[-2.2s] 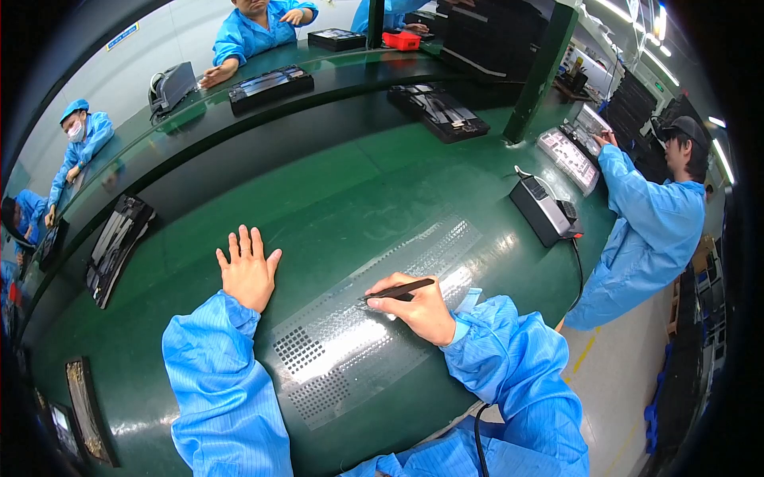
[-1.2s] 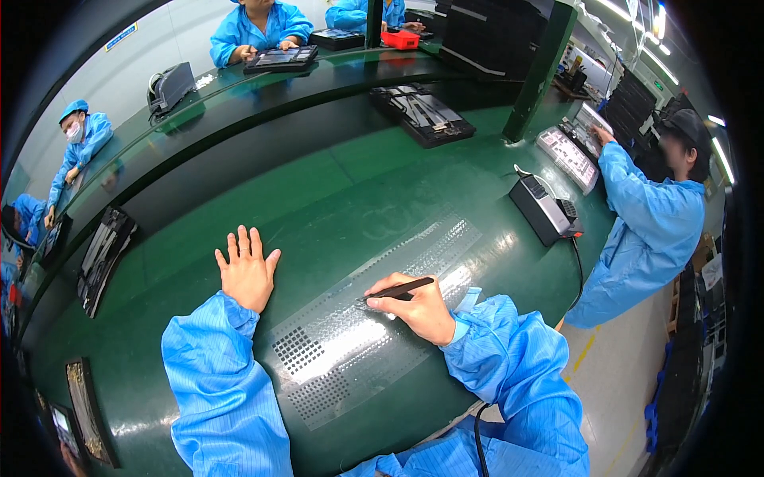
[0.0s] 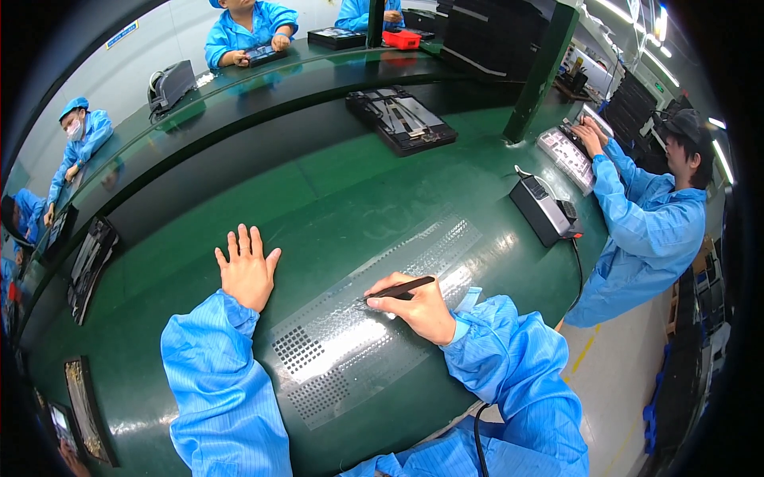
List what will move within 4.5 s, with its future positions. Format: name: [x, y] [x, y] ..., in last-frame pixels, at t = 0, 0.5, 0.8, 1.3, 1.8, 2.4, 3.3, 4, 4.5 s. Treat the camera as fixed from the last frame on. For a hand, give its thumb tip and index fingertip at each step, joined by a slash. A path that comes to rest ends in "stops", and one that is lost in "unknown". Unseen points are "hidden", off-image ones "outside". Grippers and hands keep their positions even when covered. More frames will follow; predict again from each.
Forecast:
black tweezers: [400, 289] [415, 282] [424, 278] [435, 268] [444, 245] [399, 287] [415, 277] [445, 206] [399, 129]

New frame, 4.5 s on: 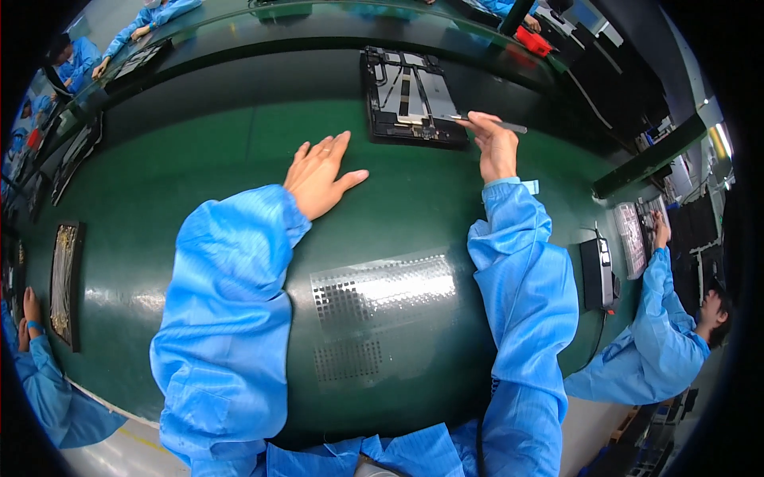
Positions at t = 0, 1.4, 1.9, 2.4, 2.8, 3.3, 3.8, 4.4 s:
black tweezers: [487, 122] [547, 383] [533, 374] [530, 373] [530, 375] [555, 366] [585, 280] [560, 170]
black open tablet chassis: [411, 95] [424, 296] [429, 297] [425, 295] [428, 297] [427, 292] [447, 239] [417, 217]
left hand: [362, 174]/[346, 134] [365, 347]/[367, 324] unknown
right hand: [475, 114]/[472, 111] [529, 390]/[540, 372] [483, 373]/[496, 357] [481, 374]/[494, 355] [480, 372]/[492, 357] [510, 361]/[535, 348] [575, 243]/[587, 226] [566, 176]/[563, 161]

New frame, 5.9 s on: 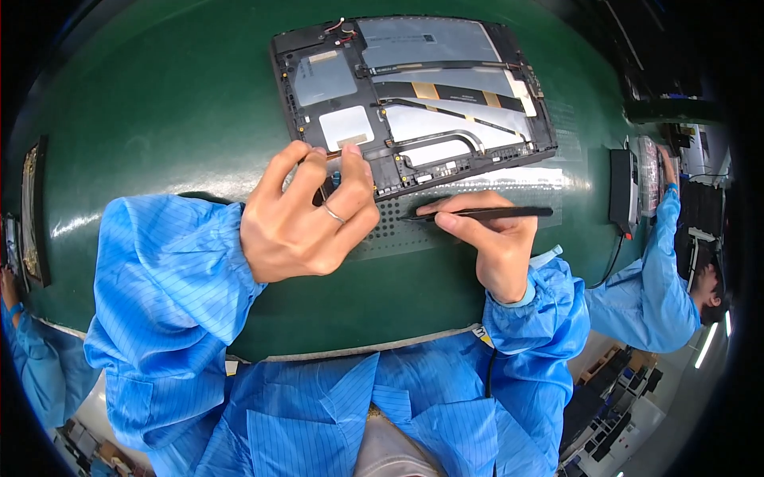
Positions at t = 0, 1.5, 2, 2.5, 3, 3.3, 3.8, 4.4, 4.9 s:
black tweezers: [480, 213] [597, 156] [595, 164] [612, 180] [588, 181] [560, 167] [537, 161] [532, 144] [531, 144]
black open tablet chassis: [412, 105] hidden [595, 33] hidden hidden outside outside stops
right hand: [445, 219]/[443, 208] [557, 145]/[567, 128] [544, 152]/[559, 126] [578, 157]/[596, 144] [564, 154]/[571, 146] [536, 148]/[538, 140] [510, 149]/[509, 143] [512, 141]/[507, 137] [510, 141]/[507, 137]

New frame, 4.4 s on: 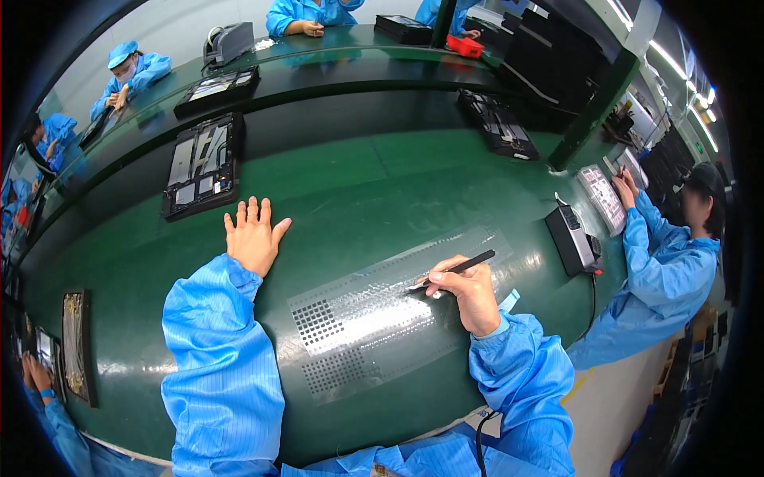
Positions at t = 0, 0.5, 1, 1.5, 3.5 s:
black tweezers: [454, 270] [456, 268] [458, 266] [462, 261] [415, 278]
left hand: [286, 222]/[263, 200] [292, 221]/[270, 200] [298, 219]/[276, 199] [312, 225]/[299, 199] [355, 332]/[364, 303]
right hand: [435, 276]/[433, 273] [437, 275]/[435, 272] [441, 272]/[440, 269] [450, 266]/[447, 264] [390, 288]/[388, 281]

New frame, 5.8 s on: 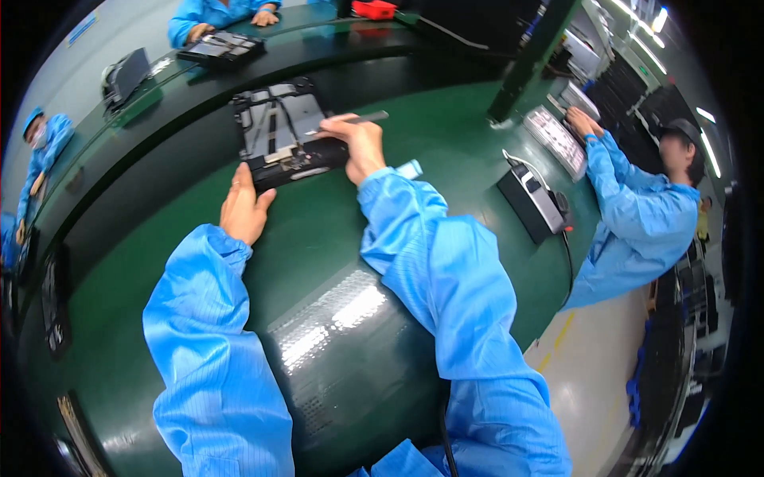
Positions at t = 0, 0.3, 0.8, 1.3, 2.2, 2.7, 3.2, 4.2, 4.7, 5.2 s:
black tweezers: [349, 123] [339, 121] [404, 164] [497, 294] [462, 416] [460, 405] [457, 403] [451, 400] [449, 395] [479, 377]
black open tablet chassis: [286, 131] [299, 133] [352, 198] [484, 368] outside outside outside outside outside outside
left hand: [269, 191]/[241, 164] [260, 194]/[241, 159] [231, 272]/[229, 232] [268, 410]/[241, 390] [325, 426]/[295, 413] [329, 413]/[301, 401] [322, 420]/[294, 407] [327, 418]/[296, 407] [329, 415]/[300, 408] [317, 413]/[335, 416]
right hand: [329, 123]/[331, 121] [317, 121]/[320, 122] [374, 169]/[373, 170] [472, 327]/[468, 319] [418, 427]/[417, 425] [420, 413]/[414, 409] unknown

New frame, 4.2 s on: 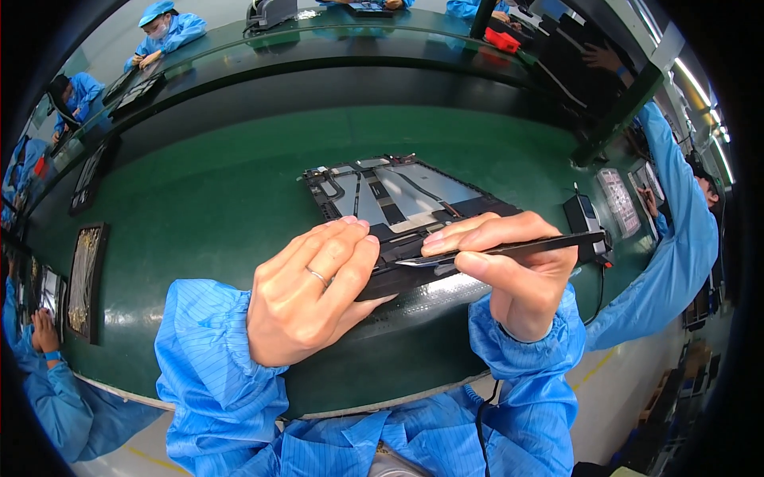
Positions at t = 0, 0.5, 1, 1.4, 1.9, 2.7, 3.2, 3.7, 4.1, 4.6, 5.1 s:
black tweezers: [504, 250] [503, 246] [528, 234] [537, 197] [553, 143] [459, 294] [458, 289] [473, 265] [502, 214] [493, 205] hidden
black open tablet chassis: [401, 210] [403, 207] [404, 204] [437, 197] [427, 178] [397, 232] [398, 232] [404, 223] [416, 205] [418, 200] [425, 202]
left hand: [371, 289]/[368, 241] [374, 286]/[372, 241] [371, 271]/[400, 256] [383, 249]/[376, 183] [314, 204]/[319, 165] [371, 296]/[366, 291] [377, 297]/[370, 293] [375, 284]/[375, 276] [370, 263]/[376, 221] [374, 264]/[381, 217] [379, 269]/[386, 220]
right hand: [464, 260]/[468, 243] [460, 255]/[465, 236] [484, 243]/[505, 211] [511, 169]/[521, 153] [537, 133]/[537, 126] [433, 306]/[432, 294] [433, 299]/[430, 291] [460, 272]/[458, 267] [488, 218]/[486, 204] [470, 208]/[471, 194] unknown

